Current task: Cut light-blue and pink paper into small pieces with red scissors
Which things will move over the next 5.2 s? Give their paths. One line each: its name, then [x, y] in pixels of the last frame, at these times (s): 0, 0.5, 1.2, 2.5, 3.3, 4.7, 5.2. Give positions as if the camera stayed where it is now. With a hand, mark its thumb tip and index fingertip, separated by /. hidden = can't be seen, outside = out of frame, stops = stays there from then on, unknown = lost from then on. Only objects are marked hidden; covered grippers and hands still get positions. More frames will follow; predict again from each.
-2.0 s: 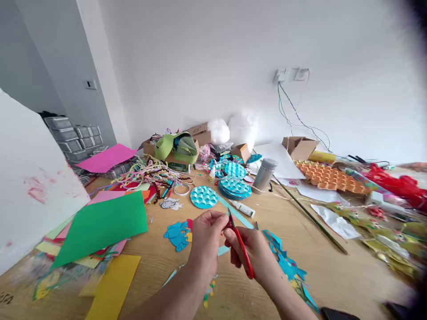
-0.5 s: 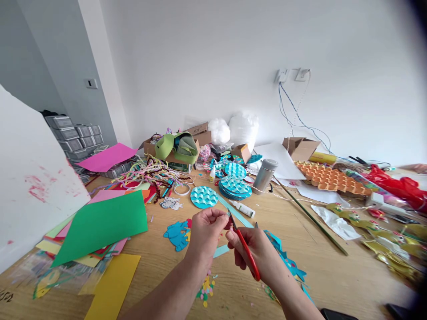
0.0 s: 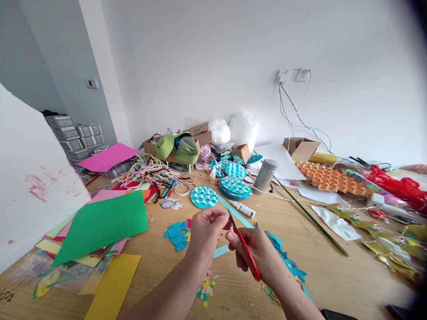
red scissors: [244, 245] [244, 246] [246, 246] [283, 231] [251, 288] outside outside
light-blue paper strip: [221, 251] [221, 251] [221, 251] [221, 251] [205, 272] [192, 264] [185, 265]
left hand: [229, 216]/[229, 218] [230, 215]/[229, 218] [230, 217]/[228, 218] [194, 279]/[197, 287] [191, 264]/[195, 267] [189, 265]/[192, 261] [199, 258]/[196, 253]
right hand: [221, 233]/[232, 252] [221, 233]/[232, 251] [224, 239]/[238, 256] [254, 222]/[260, 234] [239, 273]/[227, 261] [257, 314]/[255, 313] [257, 314]/[256, 313]

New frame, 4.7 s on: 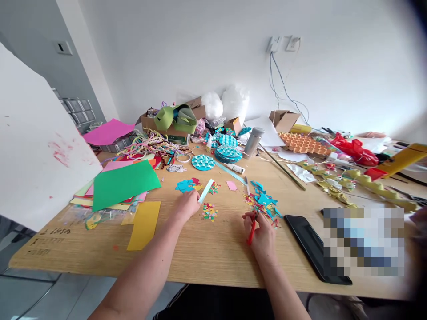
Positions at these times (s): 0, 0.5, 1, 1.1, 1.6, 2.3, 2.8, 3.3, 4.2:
red scissors: [253, 228] [253, 229] [243, 211] [244, 210] [250, 196] [243, 215] stops
light-blue paper strip: [206, 190] [204, 184] [218, 183] [220, 182] [213, 189] [207, 191] [211, 192] [213, 193] [216, 196]
left hand: [199, 204]/[200, 202] [208, 193]/[204, 193] [227, 200]/[222, 199] [229, 202]/[225, 200] [233, 191]/[230, 191] [224, 191]/[220, 194] [228, 191]/[225, 196] [231, 192]/[226, 198] [230, 194]/[227, 201]
right hand: [247, 217]/[246, 218] [247, 216]/[247, 218] [226, 205]/[230, 202] [226, 206]/[230, 201] [240, 187]/[237, 193] [235, 203]/[229, 220] [230, 203]/[227, 224] [233, 199]/[228, 221] [234, 198]/[224, 220]

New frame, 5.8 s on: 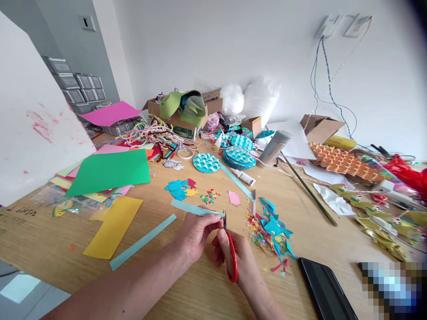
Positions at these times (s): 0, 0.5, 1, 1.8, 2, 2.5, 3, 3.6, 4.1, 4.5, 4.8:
light-blue paper strip: [197, 210] [197, 211] [197, 211] [197, 208] [196, 207] [198, 206] [198, 204] [205, 194] [206, 194] [205, 194] [209, 192]

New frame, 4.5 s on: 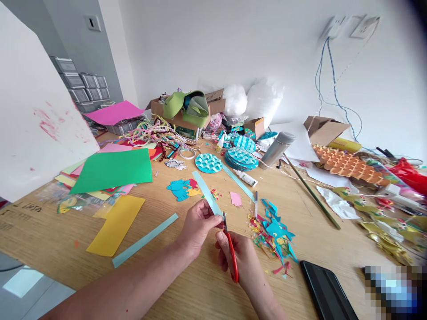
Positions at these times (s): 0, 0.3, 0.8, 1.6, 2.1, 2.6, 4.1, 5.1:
red scissors: [231, 248] [231, 248] [230, 248] [232, 248] [232, 247] [232, 246] [256, 239] [234, 248]
light-blue paper strip: [207, 194] [211, 192] [211, 191] [212, 191] [212, 191] [212, 190] [211, 210] [200, 206]
left hand: [225, 218]/[218, 212] [225, 216]/[217, 212] [224, 214]/[219, 211] [224, 215]/[219, 213] [225, 215]/[220, 211] [223, 210]/[218, 210] [236, 231]/[231, 224] [223, 215]/[221, 212]
right hand: [213, 233]/[218, 253] [213, 232]/[218, 252] [213, 232]/[219, 254] [213, 232]/[219, 254] [213, 233]/[219, 253] [212, 231]/[220, 253] [234, 224]/[238, 220] [217, 230]/[219, 255]

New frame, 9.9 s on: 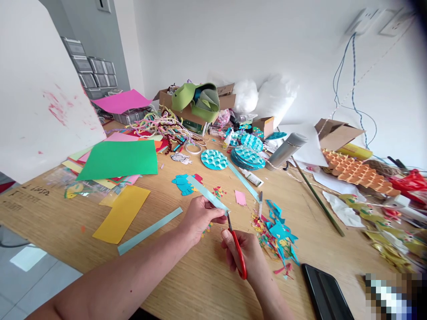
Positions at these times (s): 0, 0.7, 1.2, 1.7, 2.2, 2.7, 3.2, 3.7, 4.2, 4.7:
light-blue paper strip: [207, 194] [208, 194] [212, 194] [217, 196] [222, 201] [222, 202] [222, 202] [226, 205] [227, 203] [228, 203]

